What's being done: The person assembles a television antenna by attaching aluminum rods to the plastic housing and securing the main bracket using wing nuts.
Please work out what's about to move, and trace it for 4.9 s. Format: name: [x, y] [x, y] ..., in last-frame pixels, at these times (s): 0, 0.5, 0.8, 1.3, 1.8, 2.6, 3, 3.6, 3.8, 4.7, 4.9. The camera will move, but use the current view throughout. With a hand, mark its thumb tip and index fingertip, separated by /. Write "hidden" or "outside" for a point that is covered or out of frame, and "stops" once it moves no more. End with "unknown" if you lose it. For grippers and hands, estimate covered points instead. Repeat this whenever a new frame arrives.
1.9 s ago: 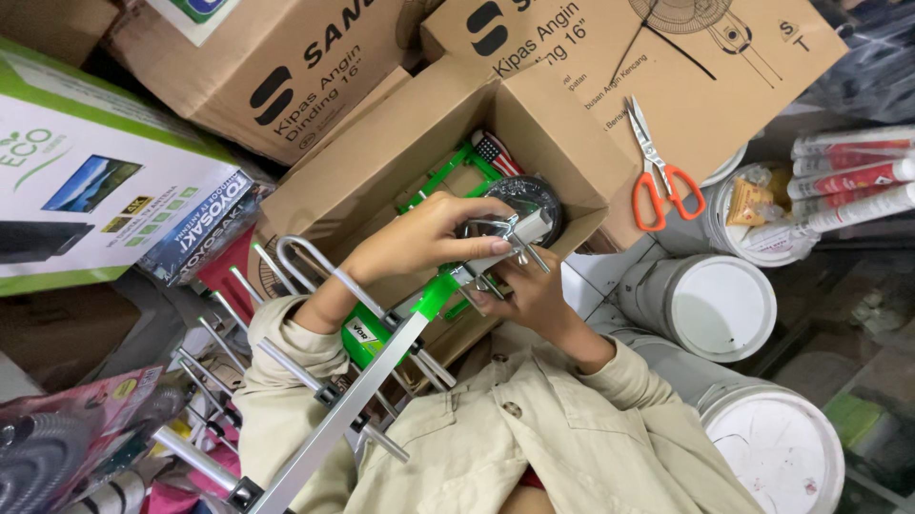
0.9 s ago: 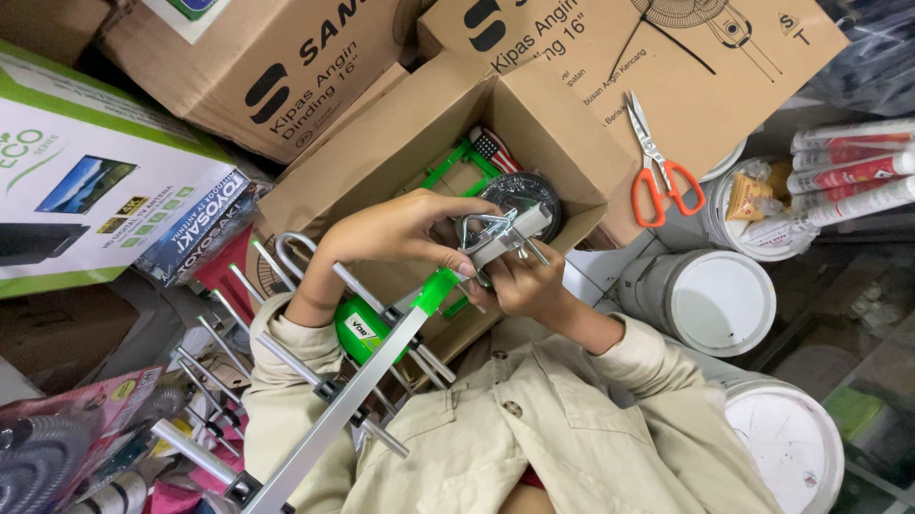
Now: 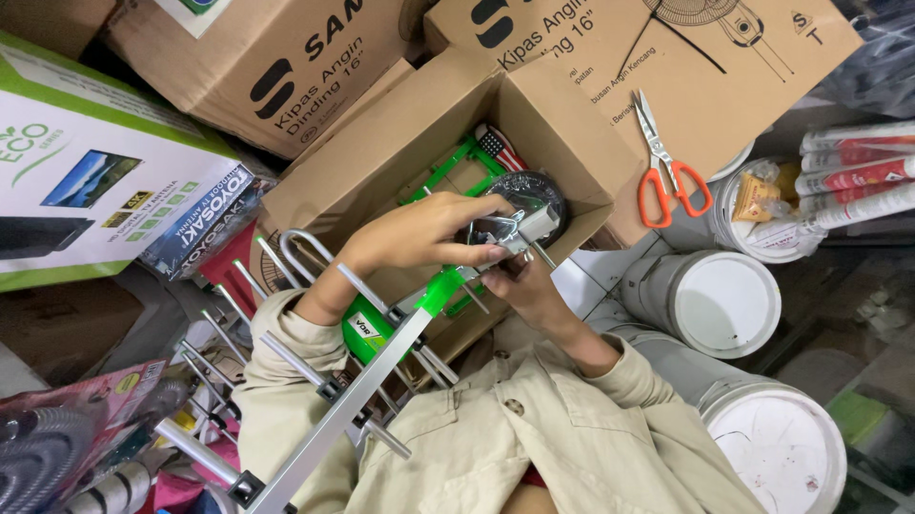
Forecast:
left hand: [497, 258]/[510, 219] [498, 261]/[507, 222] [499, 261]/[507, 221] [502, 259]/[504, 222] [505, 257]/[506, 224] [467, 283]/[494, 229] [472, 283]/[495, 233] [472, 285]/[501, 227] stops
right hand: [488, 273]/[488, 241] [491, 278]/[487, 248] [492, 275]/[490, 253] [484, 284]/[488, 276] [485, 281]/[488, 280] [474, 289]/[486, 239] [466, 282]/[482, 233] [499, 297]/[496, 242] [542, 276]/[538, 240] [545, 253]/[548, 257] [546, 254]/[544, 257]

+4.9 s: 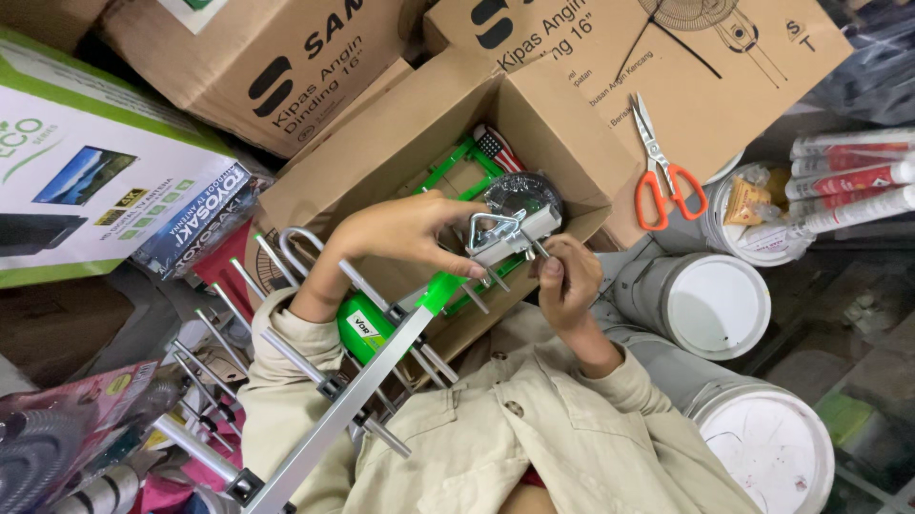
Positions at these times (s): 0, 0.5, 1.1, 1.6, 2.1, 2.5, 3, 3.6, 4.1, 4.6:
small metal wing nut: [529, 253] [526, 255] [535, 250] [533, 256] [532, 258] [535, 255] [536, 252] [537, 253] [547, 248] [549, 246]
right hand: [547, 256]/[545, 258] [485, 277]/[478, 275] [489, 283]/[492, 264] [487, 296]/[511, 253] [486, 277]/[493, 256] [494, 286]/[505, 256] [487, 272]/[499, 240] [515, 279]/[490, 257] [520, 259]/[487, 259] [493, 273]/[502, 242]

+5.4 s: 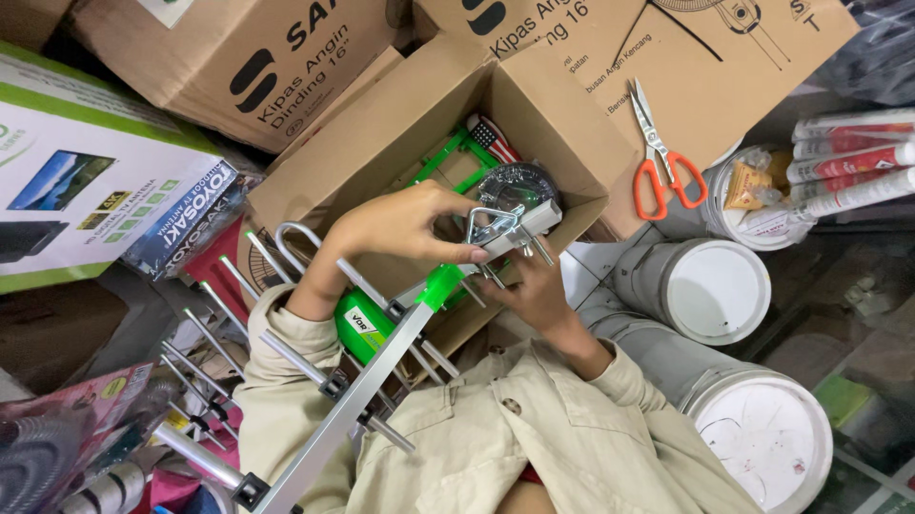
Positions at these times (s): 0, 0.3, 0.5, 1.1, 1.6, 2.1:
right hand: [476, 280]/[491, 234] [480, 275]/[494, 236] [475, 277]/[487, 237] [503, 263]/[482, 252] [482, 278]/[487, 239] [515, 248]/[481, 259]

